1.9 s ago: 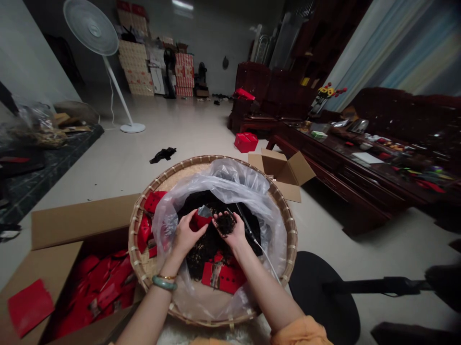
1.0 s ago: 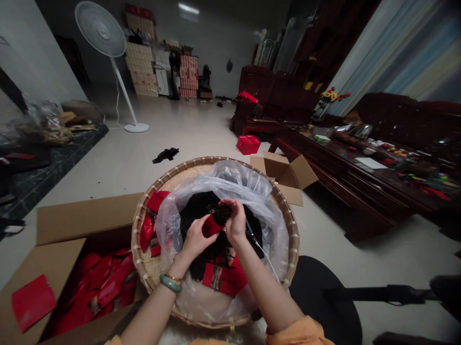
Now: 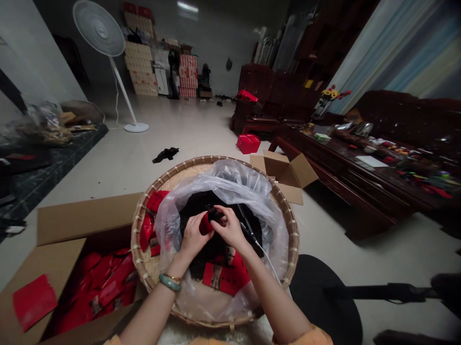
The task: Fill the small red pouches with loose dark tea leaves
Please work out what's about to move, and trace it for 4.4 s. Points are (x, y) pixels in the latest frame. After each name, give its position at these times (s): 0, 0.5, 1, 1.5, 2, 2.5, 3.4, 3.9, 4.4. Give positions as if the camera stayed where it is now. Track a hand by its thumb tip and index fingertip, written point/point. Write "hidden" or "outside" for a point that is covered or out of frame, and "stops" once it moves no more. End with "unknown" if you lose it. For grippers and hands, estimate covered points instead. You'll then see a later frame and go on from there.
small red pouch: (207, 223) (211, 226) (209, 227) (213, 231) (214, 232) (206, 226) (212, 224) (210, 236) (212, 240)
left hand: (210, 228)/(208, 213) (211, 233)/(212, 213) (213, 231)/(206, 207) (212, 236)/(214, 212) (212, 239)/(215, 214) (210, 230)/(207, 210) (216, 230)/(209, 214) (215, 224)/(216, 225) (215, 227)/(216, 224)
right hand: (214, 221)/(215, 207) (222, 217)/(216, 214) (213, 227)/(210, 228) (216, 236)/(217, 234) (219, 234)/(219, 236) (233, 227)/(230, 226) (216, 223)/(216, 213) (216, 220)/(218, 223) (216, 222)/(215, 222)

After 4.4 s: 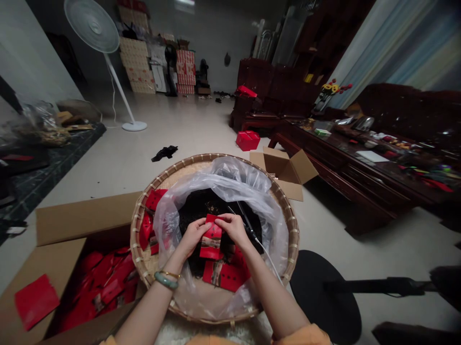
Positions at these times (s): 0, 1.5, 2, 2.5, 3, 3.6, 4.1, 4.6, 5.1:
small red pouch: (212, 238) (209, 242) (206, 244) (206, 245) (206, 240) (207, 240) (205, 242) stops
black corded heat sealer: (249, 228) (223, 225) (222, 225) (222, 225) (222, 223) (223, 222) (221, 225) (221, 217) (230, 214)
left hand: (214, 225)/(216, 222) (221, 241)/(219, 235) (206, 215)/(213, 218) (206, 216)/(212, 220) (208, 219)/(216, 224) (211, 223)/(217, 226) (205, 216)/(212, 215) (211, 225)/(214, 222) (211, 221)/(211, 226)
right hand: (215, 220)/(214, 220) (221, 228)/(216, 223) (218, 228)/(213, 226) (218, 229)/(213, 227) (219, 226)/(215, 222) (220, 224)/(217, 220) (216, 227)/(213, 222) (220, 220)/(219, 214) (214, 223)/(217, 224)

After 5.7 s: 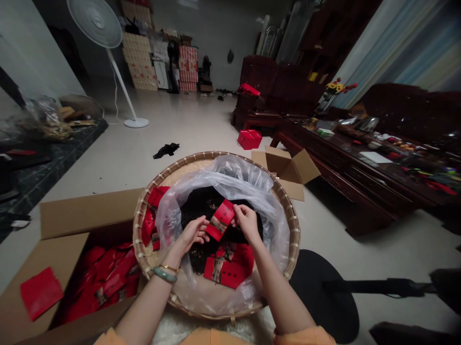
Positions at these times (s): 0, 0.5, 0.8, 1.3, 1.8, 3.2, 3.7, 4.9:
small red pouch: (220, 219) (222, 231) (228, 238) (115, 214) hidden hidden hidden hidden
small red pouch: (225, 272) (225, 272) (225, 272) (226, 262) (215, 230) (211, 228) (215, 229) (210, 231)
left hand: (209, 219)/(213, 228) (219, 247)/(218, 244) (215, 267)/(216, 260) (219, 261)/(219, 262) (213, 231)/(210, 228) (204, 219)/(207, 218) (210, 237)/(215, 216) (206, 238)/(211, 218)
right hand: (233, 205)/(232, 213) (221, 230)/(222, 215) (228, 225)/(227, 225) (208, 216)/(204, 203) (227, 222)/(222, 207) (213, 230)/(211, 226) (218, 225)/(210, 228) (213, 220)/(203, 229)

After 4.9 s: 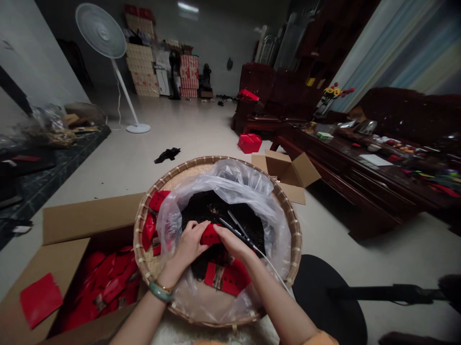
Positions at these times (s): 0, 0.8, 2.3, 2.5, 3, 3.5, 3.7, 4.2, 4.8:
small red pouch: (210, 235) (198, 224) (196, 222) (196, 222) (198, 223) (199, 224) (200, 225) (209, 225) (210, 226)
handful of dark tea leaves: hidden hidden hidden hidden (223, 221) (224, 223) (226, 222) (231, 211) (220, 212)
left hand: (206, 243)/(212, 222) (202, 229)/(195, 213) (201, 226)/(193, 213) (201, 226)/(192, 213) (202, 228)/(194, 214) (203, 229)/(195, 214) (204, 230)/(197, 215) (210, 233)/(207, 216) (213, 232)/(208, 216)
right hand: (214, 224)/(204, 233) (225, 226)/(221, 221) (200, 220)/(198, 218) (202, 216)/(202, 216) (234, 210)/(222, 207) (230, 211)/(223, 209) (230, 210)/(226, 207) (239, 198)/(233, 199) (232, 196)/(222, 198)

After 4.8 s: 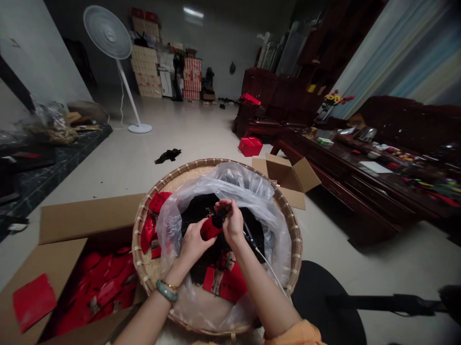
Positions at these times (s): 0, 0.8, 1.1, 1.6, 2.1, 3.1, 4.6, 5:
small red pouch: (210, 229) (206, 228) (205, 230) (208, 231) (210, 236) (210, 241) (207, 248) (207, 248)
black corded heat sealer: (249, 237) (249, 237) (249, 237) (249, 237) (249, 237) (249, 237) (223, 229) (223, 230)
handful of dark tea leaves: (221, 216) (212, 219) hidden hidden hidden hidden hidden hidden
left hand: (213, 236)/(208, 219) (210, 233)/(205, 218) (209, 233)/(204, 217) (212, 237)/(204, 221) (217, 246)/(215, 235) (213, 231)/(215, 236) (218, 246)/(216, 241) (217, 245)/(217, 240)
right hand: (233, 199)/(224, 201) (213, 222)/(213, 212) (217, 218)/(214, 216) (213, 228)/(211, 221) (215, 223)/(219, 230) (211, 227)/(216, 231) (225, 234)/(220, 228) (225, 234)/(220, 228)

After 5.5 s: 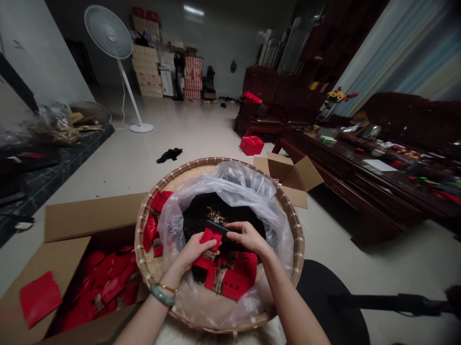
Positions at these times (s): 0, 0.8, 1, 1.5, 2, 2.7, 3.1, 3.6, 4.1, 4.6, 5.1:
small red pouch: (208, 246) (205, 249) (208, 247) (208, 248) (208, 248) (208, 249) (208, 243) (209, 250) (213, 253) (207, 216) hidden
black corded heat sealer: (225, 231) (222, 231) (224, 229) (224, 229) (224, 230) (223, 229) (242, 227) (245, 234) stops
left hand: (218, 240)/(217, 238) (207, 220)/(211, 222) (210, 218)/(215, 220) (211, 219)/(215, 221) (210, 220)/(214, 222) (217, 231)/(217, 225) (214, 226)/(212, 226) (214, 226)/(212, 230) (219, 232)/(218, 232) (219, 273)/(219, 267) (216, 272)/(214, 273)
right hand: (226, 235)/(222, 228) (221, 233)/(217, 229) (217, 225)/(218, 230) (216, 226)/(219, 232) (215, 226)/(219, 231) (216, 225)/(219, 230) (237, 224)/(245, 224) (216, 228)/(216, 234) (218, 233)/(219, 236) (230, 211)/(228, 207) (233, 235)/(229, 234)

